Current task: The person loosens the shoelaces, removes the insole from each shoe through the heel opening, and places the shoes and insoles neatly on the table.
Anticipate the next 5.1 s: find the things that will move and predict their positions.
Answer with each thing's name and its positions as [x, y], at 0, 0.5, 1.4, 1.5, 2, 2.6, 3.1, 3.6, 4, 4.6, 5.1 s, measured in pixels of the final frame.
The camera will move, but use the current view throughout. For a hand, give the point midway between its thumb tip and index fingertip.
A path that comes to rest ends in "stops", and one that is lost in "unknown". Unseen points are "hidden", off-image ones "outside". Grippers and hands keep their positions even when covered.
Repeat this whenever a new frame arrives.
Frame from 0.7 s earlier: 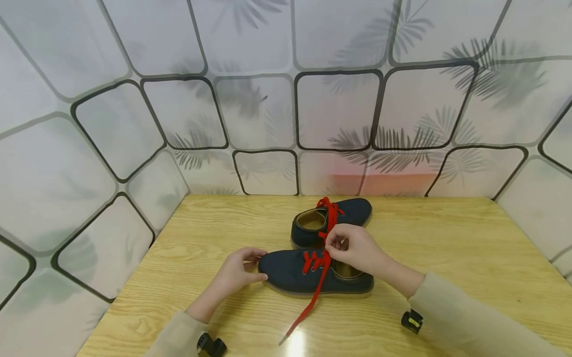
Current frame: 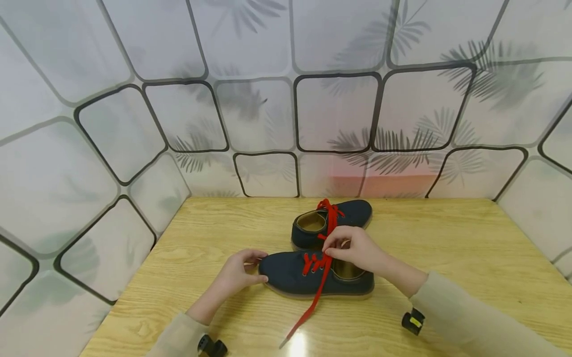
right hand: [324, 252] [327, 248] [325, 248] [327, 246] [329, 246] [326, 253] [332, 239] [321, 242] [321, 249] [332, 236] [329, 245]

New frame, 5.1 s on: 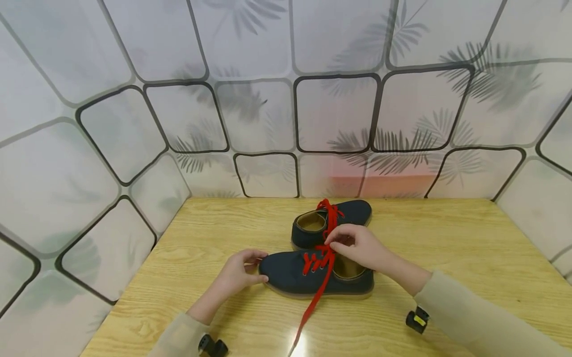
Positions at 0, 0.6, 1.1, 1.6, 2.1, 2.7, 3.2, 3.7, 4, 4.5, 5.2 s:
right hand: [329, 245] [334, 236] [338, 236] [328, 249] [337, 236] [338, 237] [333, 246] [345, 235] [347, 235] [330, 246] [344, 233]

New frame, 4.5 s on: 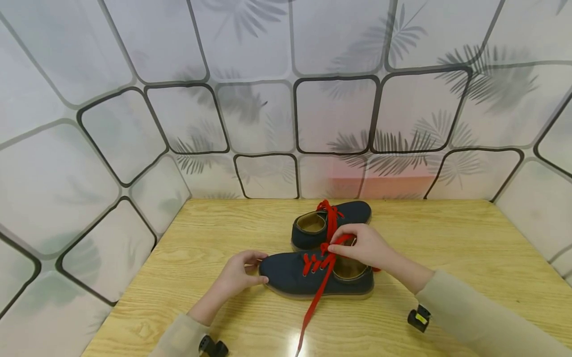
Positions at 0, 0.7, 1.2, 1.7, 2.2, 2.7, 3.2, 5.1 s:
right hand: [330, 247] [344, 233] [345, 239] [331, 247] [339, 238] [345, 235] [334, 241] [332, 250]

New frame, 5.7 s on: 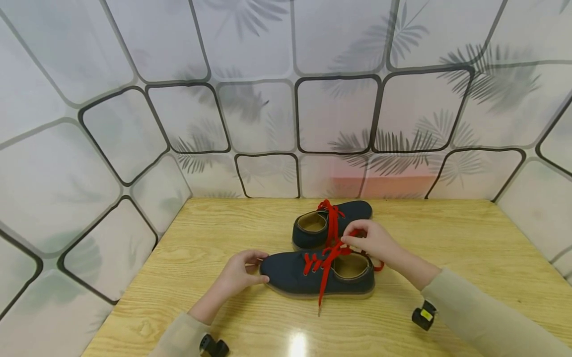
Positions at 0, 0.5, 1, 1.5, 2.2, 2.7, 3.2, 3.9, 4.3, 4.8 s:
right hand: [342, 239] [348, 237] [339, 246] [333, 250] [349, 229] [359, 220] [370, 217] [363, 229] [364, 221] [352, 239]

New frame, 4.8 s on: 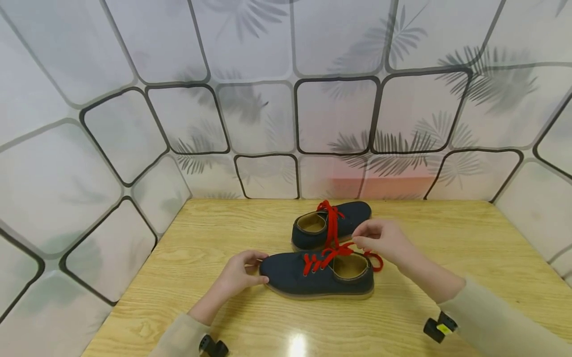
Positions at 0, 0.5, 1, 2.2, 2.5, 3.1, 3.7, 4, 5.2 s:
right hand: [352, 240] [344, 257] [344, 268] [343, 272] [344, 275] [343, 272] [339, 267] [343, 268] [347, 260]

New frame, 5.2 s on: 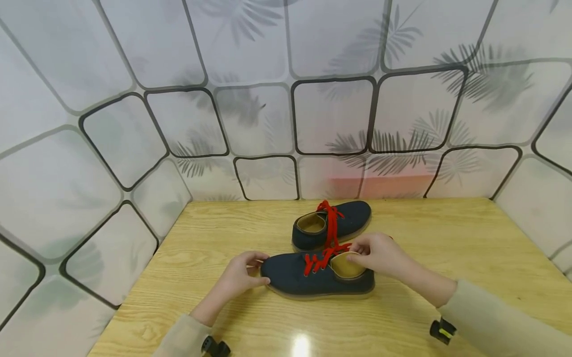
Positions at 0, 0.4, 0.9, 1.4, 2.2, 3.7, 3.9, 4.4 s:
tan insole: [346, 265] [346, 264] [350, 262] [356, 260] [363, 259] [374, 258] stops
right hand: [347, 260] [345, 255] [353, 249] [365, 248] [377, 247] [397, 243] [400, 243] [403, 245]

